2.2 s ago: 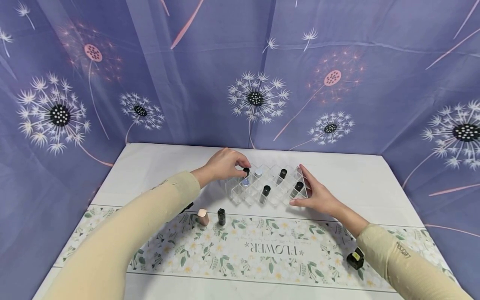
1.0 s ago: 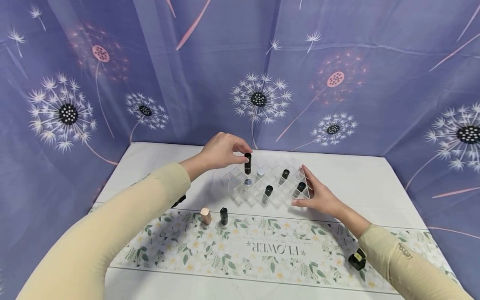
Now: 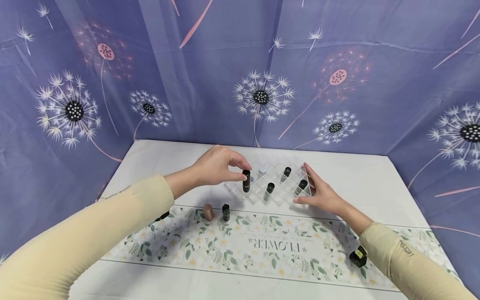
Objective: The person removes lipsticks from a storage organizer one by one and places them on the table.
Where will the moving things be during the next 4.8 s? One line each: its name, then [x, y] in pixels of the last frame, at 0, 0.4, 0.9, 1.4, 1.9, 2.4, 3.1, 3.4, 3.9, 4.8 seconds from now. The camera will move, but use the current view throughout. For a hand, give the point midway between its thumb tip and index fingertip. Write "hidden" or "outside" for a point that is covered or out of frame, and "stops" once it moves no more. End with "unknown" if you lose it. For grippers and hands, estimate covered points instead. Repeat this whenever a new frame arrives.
black lipstick tube: [246, 181] [247, 193] [247, 205] [246, 211] [244, 213] stops
left hand: [251, 175] [251, 188] [252, 201] [252, 208] [250, 210] [249, 210] [248, 211] [248, 209] [250, 195] [254, 178]

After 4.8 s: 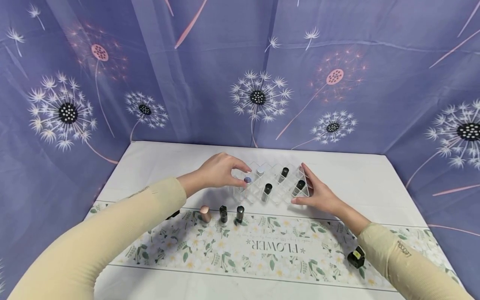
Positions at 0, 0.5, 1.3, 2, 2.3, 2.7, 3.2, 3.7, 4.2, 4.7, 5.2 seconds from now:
pink lipstick with shiny silver-blue top: [247, 182] [247, 182] [247, 182] [247, 182] [247, 182] [247, 182] [248, 180] [247, 178] [251, 178] [254, 191] [255, 204]
left hand: [251, 179] [250, 179] [252, 182] [252, 183] [252, 184] [252, 183] [253, 178] [254, 173] [256, 173] [260, 187] [261, 200]

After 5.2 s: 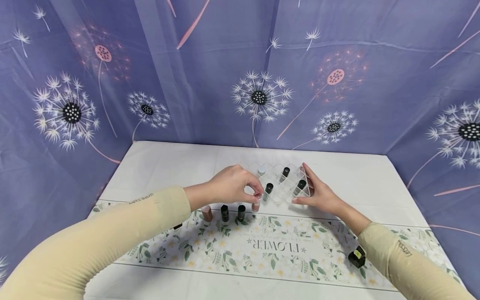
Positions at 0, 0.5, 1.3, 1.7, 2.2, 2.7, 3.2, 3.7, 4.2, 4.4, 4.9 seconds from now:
pink lipstick with shiny silver-blue top: [256, 203] [256, 211] stops
left hand: [262, 199] [264, 207] [265, 212] [264, 213] [264, 213] [264, 210] [260, 200] [254, 188] [253, 177] [255, 173] [260, 169]

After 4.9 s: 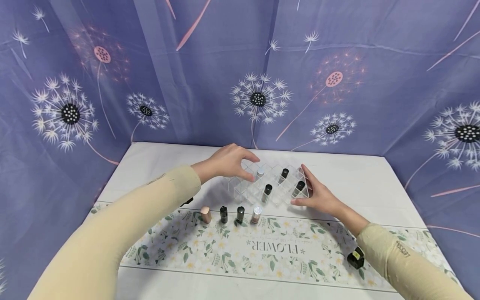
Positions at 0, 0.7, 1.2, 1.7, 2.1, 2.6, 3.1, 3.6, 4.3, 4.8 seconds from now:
silver-white lipstick tube: [259, 174] [259, 174] [259, 174] [259, 174] [260, 173] [260, 174] [260, 170] [260, 166] [261, 175] [267, 189]
left hand: [259, 170] [263, 171] [264, 171] [264, 172] [265, 173] [265, 174] [265, 167] [264, 160] [265, 168] [272, 183]

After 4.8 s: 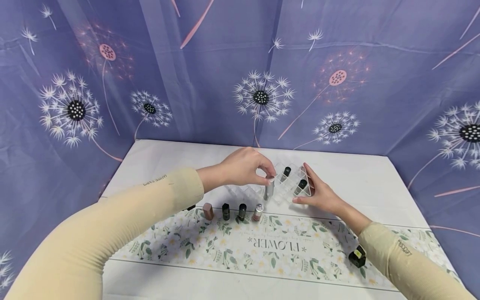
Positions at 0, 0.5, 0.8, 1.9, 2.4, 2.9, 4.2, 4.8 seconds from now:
silver-white lipstick tube: [269, 187] [274, 199] [276, 205] [277, 214] stops
left hand: [274, 181] [279, 195] [281, 201] [283, 213] [282, 213] [282, 210] [249, 165] [240, 165]

